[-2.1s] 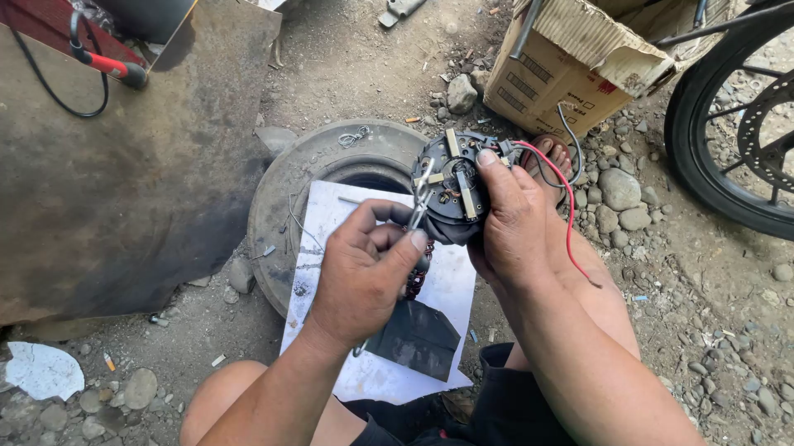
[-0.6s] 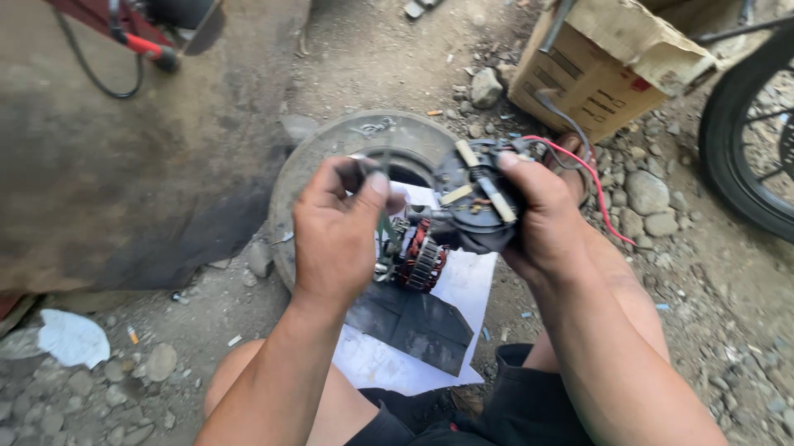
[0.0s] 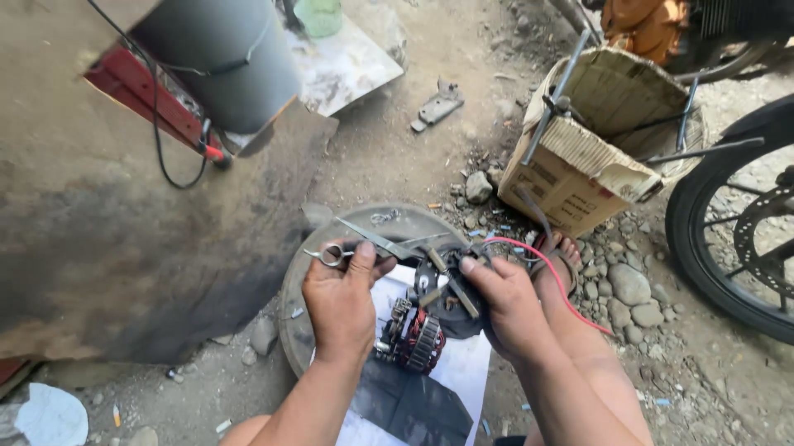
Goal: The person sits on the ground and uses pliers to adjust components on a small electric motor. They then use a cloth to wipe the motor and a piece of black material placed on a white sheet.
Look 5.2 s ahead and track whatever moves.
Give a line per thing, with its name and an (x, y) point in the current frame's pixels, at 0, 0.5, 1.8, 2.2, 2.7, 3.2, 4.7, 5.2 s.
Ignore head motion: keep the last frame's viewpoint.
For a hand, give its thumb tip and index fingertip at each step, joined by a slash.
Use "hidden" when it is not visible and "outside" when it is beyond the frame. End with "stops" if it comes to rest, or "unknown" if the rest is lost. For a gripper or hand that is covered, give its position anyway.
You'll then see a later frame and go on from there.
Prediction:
round black motor brush plate with wires: (452, 287) (443, 304) (482, 289) (469, 292) (503, 328) (445, 366) (476, 367) (471, 376)
silver metal scissors: (385, 248) (407, 251) (467, 285) (455, 281) (411, 298) (393, 316) (396, 425) (396, 428)
dark gray cloth: (466, 327) (462, 349) (491, 340) (475, 343) (510, 386) (459, 428) (517, 390) (510, 394)
left hand: (365, 244)/(359, 247) (385, 251)/(379, 252) (453, 321)/(455, 298) (456, 304)/(469, 305) (443, 342)/(439, 320) (425, 353)/(415, 332) outside outside
right hand: (455, 261)/(454, 276) (452, 280)/(440, 283) (495, 268)/(478, 258) (481, 272)/(467, 269) (514, 312)/(498, 313) (474, 398)/(460, 367) (499, 364)/(496, 369) (491, 368)/(489, 379)

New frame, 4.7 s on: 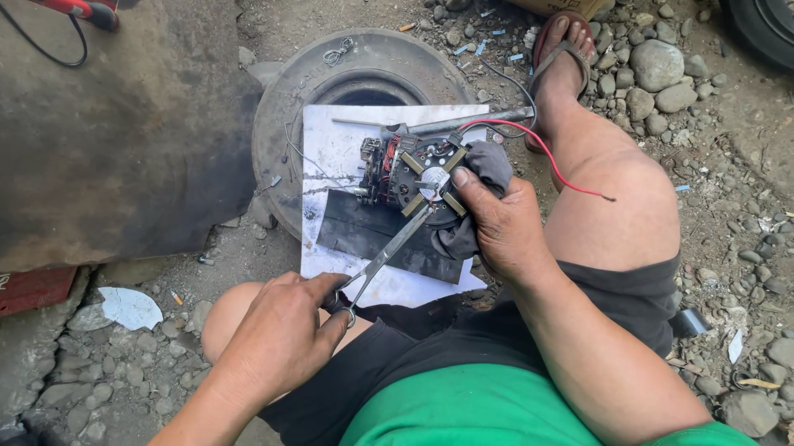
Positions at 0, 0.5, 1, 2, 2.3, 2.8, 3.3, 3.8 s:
round black motor brush plate with wires: (433, 182) (428, 193) (431, 195) (441, 166) (453, 167) (411, 166) (479, 131) (463, 148)
silver metal scissors: (383, 258) (384, 260) (398, 272) (394, 240) (405, 236) (399, 227) (393, 220) (393, 220)
dark gray cloth: (479, 196) (472, 201) (470, 200) (489, 173) (493, 178) (433, 193) (486, 184) (474, 195)
left hand: (347, 316)/(346, 278) (345, 311)/(333, 305) (359, 332)/(347, 331) (359, 285)/(362, 257) (371, 288)/(364, 244) (381, 227)/(365, 202) (384, 229)/(382, 226) (377, 217)/(376, 221)
right hand: (456, 173)/(455, 180) (448, 179)/(448, 191) (448, 178)/(451, 182) (459, 164)/(457, 143) (471, 161)/(469, 155) (420, 154)/(412, 152) (492, 128)/(491, 115) (485, 141)/(478, 134)

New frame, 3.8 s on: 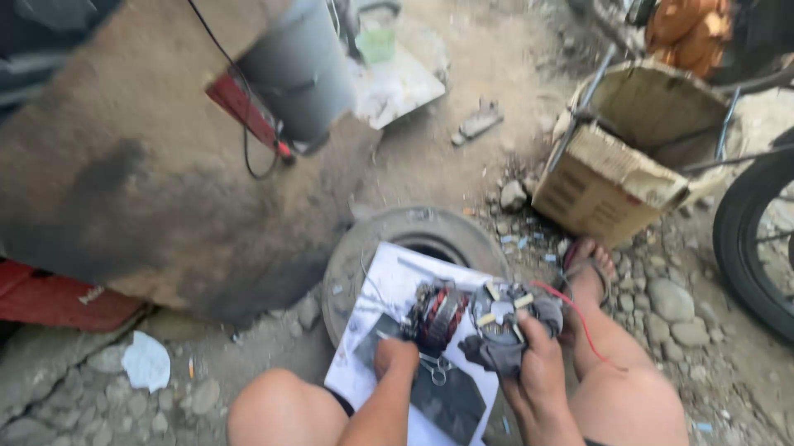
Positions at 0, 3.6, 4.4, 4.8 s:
round black motor brush plate with wires: (501, 311) (547, 294) (506, 312) (507, 311)
silver metal scissors: (423, 359) hidden (452, 364) (452, 362)
dark gray cloth: (502, 351) (556, 342) (539, 327) (541, 325)
left hand: (405, 349)/(402, 353) (450, 416)/(442, 384) (395, 409)/(406, 375) (399, 404)/(411, 374)
right hand: (519, 311)/(514, 304) (569, 327)/(566, 297) (523, 306)/(522, 298) (524, 303)/(525, 299)

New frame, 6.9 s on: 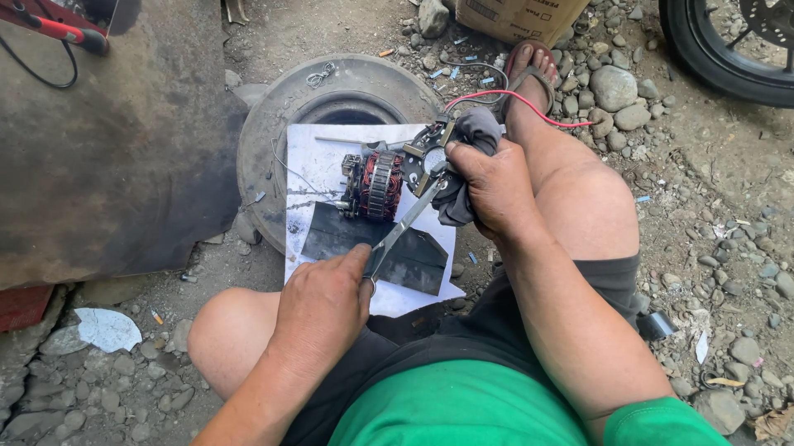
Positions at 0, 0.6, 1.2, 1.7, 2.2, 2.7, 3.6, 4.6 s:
round black motor brush plate with wires: (435, 161) (425, 183) (412, 212) (414, 211) (412, 212) (412, 211) (415, 160) (415, 164)
silver metal scissors: (396, 232) (378, 233) (363, 237) (368, 240) (367, 239) (367, 238) (374, 232) (379, 232)
dark gray cloth: (471, 142) (454, 157) (431, 173) (432, 171) (429, 171) (428, 170) (455, 141) (453, 147)
left hand: (364, 282)/(366, 249) (325, 267)/(334, 251) (301, 244)/(316, 224) (303, 256)/(320, 228) (302, 252)/(316, 223) (303, 250)/(318, 222) (335, 282)/(333, 272) (339, 277)/(344, 271)
right hand: (447, 144)/(452, 149) (426, 154)/(430, 157) (417, 193)/(418, 193) (410, 192)/(410, 192) (415, 196)/(412, 193) (407, 196)/(404, 192) (427, 144)/(431, 158) (431, 155)/(430, 164)

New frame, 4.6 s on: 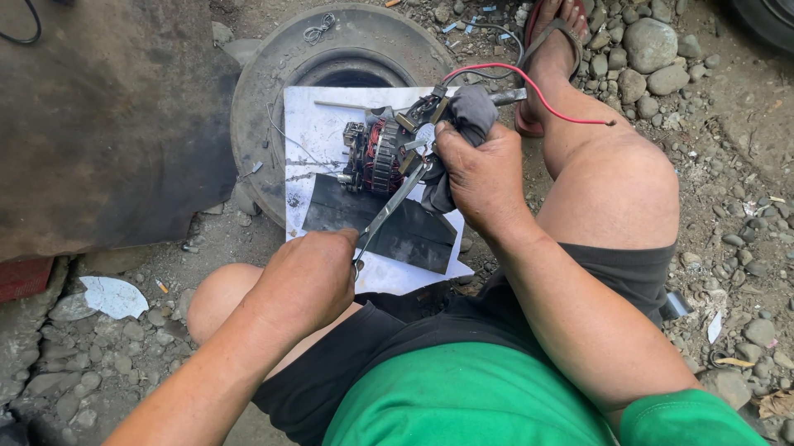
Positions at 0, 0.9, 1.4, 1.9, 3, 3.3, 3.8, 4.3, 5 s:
round black motor brush plate with wires: (426, 138) (427, 136) (426, 141) (426, 137) (420, 158) (417, 169) (429, 151) (499, 88) (422, 104)
silver metal scissors: (385, 213) (391, 213) (384, 221) (400, 226) (378, 226) (379, 226) (359, 222) (343, 180) (274, 83)
dark gray cloth: (469, 118) (471, 117) (466, 118) (468, 114) (452, 124) (443, 130) (465, 121) (525, 128) (470, 93)
left hand: (341, 262)/(347, 254) (356, 273)/(354, 259) (338, 268)/(347, 257) (381, 285)/(381, 277) (329, 271)/(332, 260) (322, 276)/(330, 249) (324, 271)/(315, 225) (361, 188)/(338, 183) (288, 126)/(278, 116)
right hand: (444, 126)/(443, 137) (447, 124)/(444, 136) (444, 122)/(444, 133) (443, 120)/(443, 130) (430, 142)/(432, 141) (420, 152)/(420, 147) (434, 140)/(437, 133) (525, 75)/(531, 80) (429, 78)/(437, 84)

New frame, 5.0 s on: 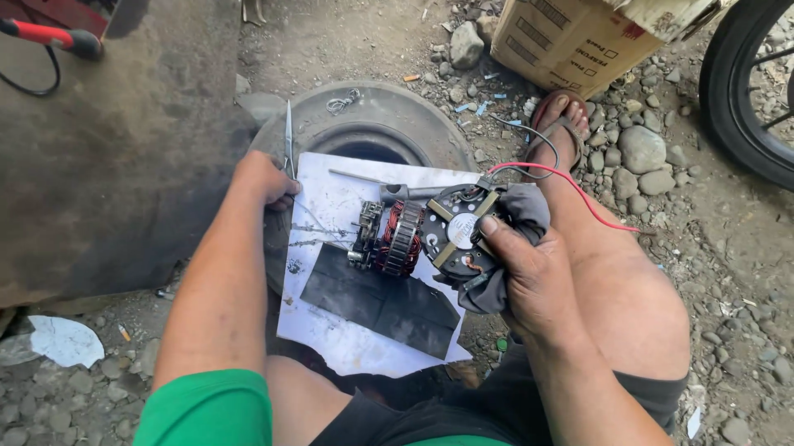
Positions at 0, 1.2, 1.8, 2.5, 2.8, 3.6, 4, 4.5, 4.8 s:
round black motor brush plate with wires: (464, 230) (447, 385) (425, 416) (417, 321) (412, 300) (407, 267) (402, 259) (410, 256) (411, 258)
silver metal scissors: (289, 146) (279, 193) stops
dark gray cloth: (515, 229) (500, 390) (487, 387) (465, 322) (448, 292) (437, 276) (431, 265) (437, 252) (440, 253)
left hand: (298, 190)/(289, 177) outside outside (415, 378)/(408, 369) (419, 361)/(410, 352) (402, 312)/(403, 301) (404, 305)/(400, 294) (409, 315)/(405, 304) (418, 319)/(410, 312)
right hand: (475, 208)/(481, 213) (460, 378)/(467, 389) (446, 378)/(445, 391) (431, 341)/(433, 327) (418, 307)/(425, 318) (415, 284)/(418, 294) (419, 273)/(414, 270) (423, 262)/(419, 262) (430, 263)/(422, 260)

